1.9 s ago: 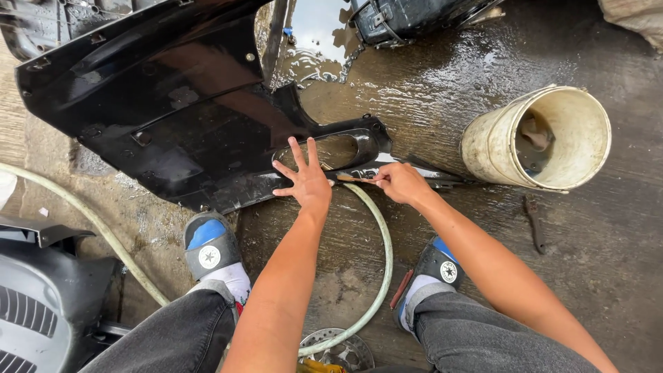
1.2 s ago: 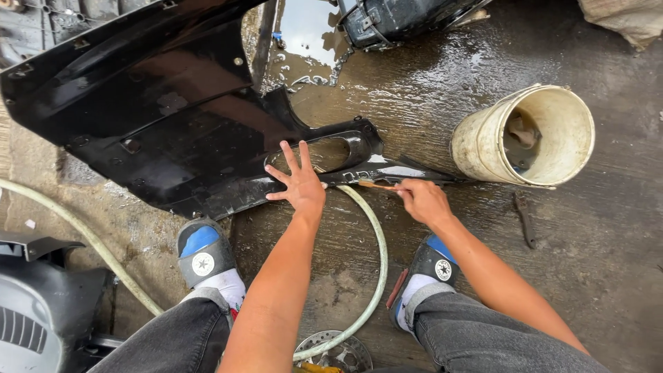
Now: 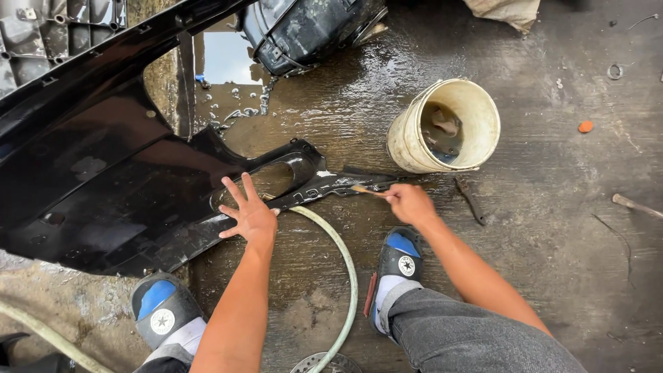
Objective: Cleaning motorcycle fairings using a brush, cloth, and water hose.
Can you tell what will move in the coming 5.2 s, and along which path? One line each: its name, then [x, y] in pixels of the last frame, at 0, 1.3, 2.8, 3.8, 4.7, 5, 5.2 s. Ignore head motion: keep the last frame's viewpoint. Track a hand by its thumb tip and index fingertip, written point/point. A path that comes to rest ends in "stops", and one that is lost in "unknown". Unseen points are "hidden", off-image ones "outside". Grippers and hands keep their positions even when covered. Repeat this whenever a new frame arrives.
black motorcycle fairing panel: [119, 171] [116, 176] [104, 177] [109, 178] [120, 176] [143, 178] [138, 186]
orange-handled brush: [378, 194] [403, 186] [352, 179] [319, 160] [399, 165] [454, 127] [437, 138]
left hand: [274, 211]/[244, 175] [272, 213]/[240, 178] [269, 214]/[237, 177] [268, 215]/[236, 180] [272, 220]/[242, 187] [261, 221]/[250, 192] [245, 229]/[244, 202]
right hand: [391, 200]/[386, 199] [417, 197]/[413, 193] [366, 186]/[362, 186] [331, 164]/[334, 168] [425, 183]/[415, 166] [478, 137]/[466, 131] [452, 141]/[440, 137]

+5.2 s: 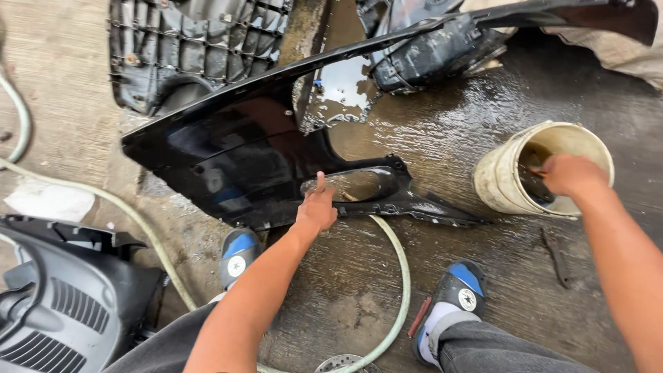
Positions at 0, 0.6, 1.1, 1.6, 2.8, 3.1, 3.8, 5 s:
black motorcycle fairing panel: [259, 153] [277, 132] [284, 137] [289, 141] [285, 138] [292, 150] [298, 147] [262, 129]
orange-handled brush: [541, 173] [419, 208] [295, 209] [286, 201] [317, 197] [319, 215] [396, 217] [452, 156]
left hand: [328, 212]/[332, 189] [281, 223]/[285, 208] [275, 232]/[279, 211] [267, 242]/[276, 216] [271, 236]/[279, 210] [273, 232]/[284, 209] [286, 245]/[287, 208] [284, 204]/[326, 192]
right hand: [558, 180]/[545, 174] [463, 204]/[451, 201] [311, 214]/[306, 212] [307, 204]/[303, 204] [338, 203]/[333, 202] [336, 227]/[334, 225] [412, 231]/[411, 226] [531, 156]/[542, 140]

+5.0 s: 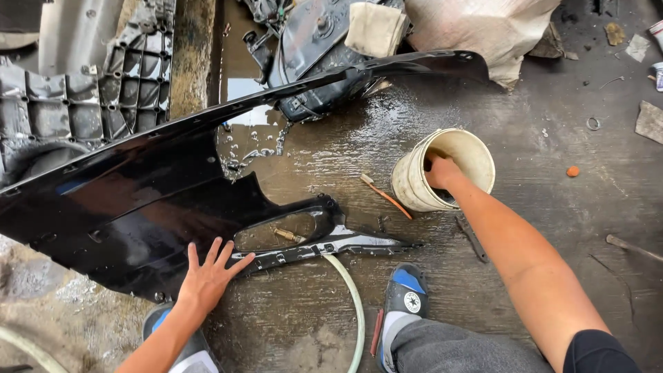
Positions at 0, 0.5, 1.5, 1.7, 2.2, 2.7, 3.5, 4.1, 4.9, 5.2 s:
black motorcycle fairing panel: [155, 202] [151, 202] [168, 205] [162, 206] [165, 208] [155, 212] [149, 203] [166, 184] [179, 179] [166, 212]
small wet cloth: hidden [438, 176] [394, 173] [331, 208] [319, 221] [359, 235] [435, 236] [430, 155] [435, 177] [435, 177]
left hand: [204, 279]/[250, 251] [210, 273]/[253, 258] [225, 269]/[248, 262] [218, 269]/[245, 260] [218, 267]/[243, 259] [216, 264]/[240, 256] [214, 266]/[241, 260] [195, 287]/[242, 258] [201, 286]/[213, 258] [140, 259]/[141, 217]
right hand: [422, 170]/[426, 155] [434, 169]/[433, 174] [401, 187]/[393, 166] [332, 220]/[327, 206] [324, 236]/[325, 214] [364, 241]/[365, 230] [441, 236]/[438, 232] [431, 159]/[428, 149] [347, 276]/[358, 268] [346, 283]/[353, 273]

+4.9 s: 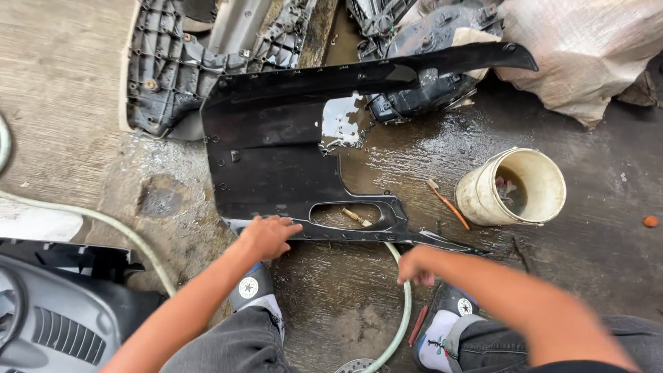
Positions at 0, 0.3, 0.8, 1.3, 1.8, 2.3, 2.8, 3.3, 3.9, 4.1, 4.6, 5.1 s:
black motorcycle fairing panel: [290, 161] [286, 177] [286, 177] [286, 177] [286, 177] [286, 177] [286, 177] [284, 178] [287, 169] [288, 169] [287, 174] [285, 168]
pale green water hose: [406, 288] [405, 296] [389, 328] [390, 323] [375, 288] [363, 283] [310, 312] [273, 317] [274, 299] [253, 279] [270, 231] [284, 208]
left hand: [288, 245]/[300, 227] [269, 201]/[274, 173] [351, 287]/[342, 321] [320, 241]/[333, 230] [323, 214]/[324, 217] [316, 212]/[319, 215] [278, 251]/[279, 250] [252, 247]/[247, 246] [256, 241]/[248, 240] [256, 241]/[249, 240] [259, 243]/[253, 241] [258, 247]/[253, 247]
right hand: [401, 284]/[411, 281] [399, 288]/[407, 283] [381, 312]/[377, 302] [389, 309]/[388, 300] [375, 286]/[379, 282] [364, 278]/[368, 272] [335, 275]/[326, 254] [306, 273]/[296, 254] [306, 261]/[297, 242] [283, 245]/[274, 225] [280, 200]/[287, 190] [290, 178]/[298, 177]

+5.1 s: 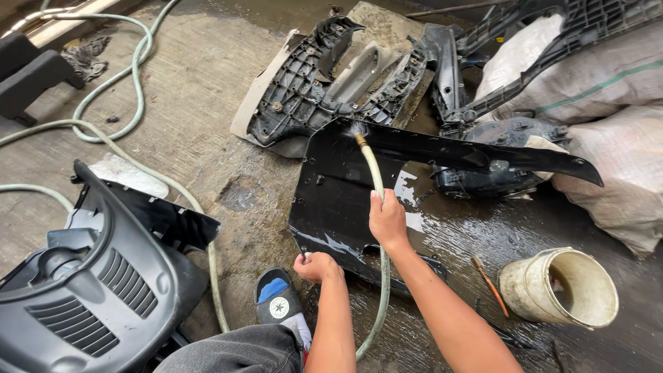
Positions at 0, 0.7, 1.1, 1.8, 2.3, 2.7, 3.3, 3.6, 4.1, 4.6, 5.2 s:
black motorcycle fairing panel: [357, 192] [367, 202] [363, 200] [357, 201] [355, 199] [355, 195] [359, 204] [359, 204] [359, 204] [359, 204] [355, 194]
pale green water hose: [381, 202] [461, 225] [506, 240] [409, 242] [395, 272] [412, 284] [437, 259] [444, 252] [442, 246] [424, 262] [469, 325]
left hand: [307, 255]/[302, 255] [314, 248]/[301, 250] [324, 248]/[310, 245] [333, 244]/[321, 236] [322, 228]/[332, 230] [348, 236]/[349, 233] [378, 222]/[378, 216] [408, 197]/[400, 190] [405, 188]/[405, 188] [388, 204]/[388, 206] [392, 287]/[393, 272]
right hand: [372, 194]/[373, 197] [457, 215]/[453, 221] [503, 230]/[496, 235] [399, 233]/[399, 240] [387, 266]/[385, 268] [404, 275]/[402, 278] [439, 251]/[428, 253] [443, 246]/[433, 251] [442, 240]/[431, 242] [418, 258]/[413, 262] [462, 322]/[457, 327]

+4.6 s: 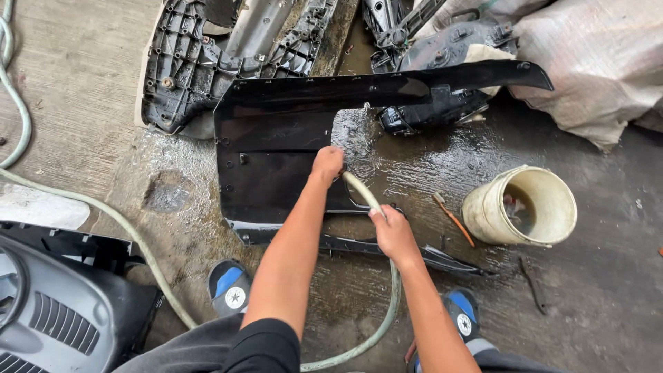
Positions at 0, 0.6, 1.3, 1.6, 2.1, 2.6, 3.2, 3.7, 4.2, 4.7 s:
black motorcycle fairing panel: [298, 164] [290, 154] [294, 142] [285, 147] [287, 137] [333, 109] [398, 65] [404, 107] [399, 141] [382, 157]
pale green water hose: [380, 216] [437, 272] [471, 298] [403, 291] [389, 302] [427, 304] [390, 287] [394, 293] [464, 262] [458, 247]
left hand: [342, 151]/[344, 152] [359, 242]/[359, 225] [341, 228]/[346, 217] [304, 228]/[305, 222] [310, 210]/[306, 210] [311, 126]/[280, 131] outside/[279, 8] [302, 27]/[313, 66] [304, 89]/[309, 117] [303, 103]/[314, 131]
right hand: [372, 213]/[369, 217] [428, 271]/[426, 275] [467, 297]/[465, 306] [398, 288]/[399, 302] [383, 302]/[381, 308] [422, 305]/[409, 302] [383, 290]/[374, 287] [387, 297]/[386, 294] [456, 260]/[435, 255] [448, 243]/[430, 243]

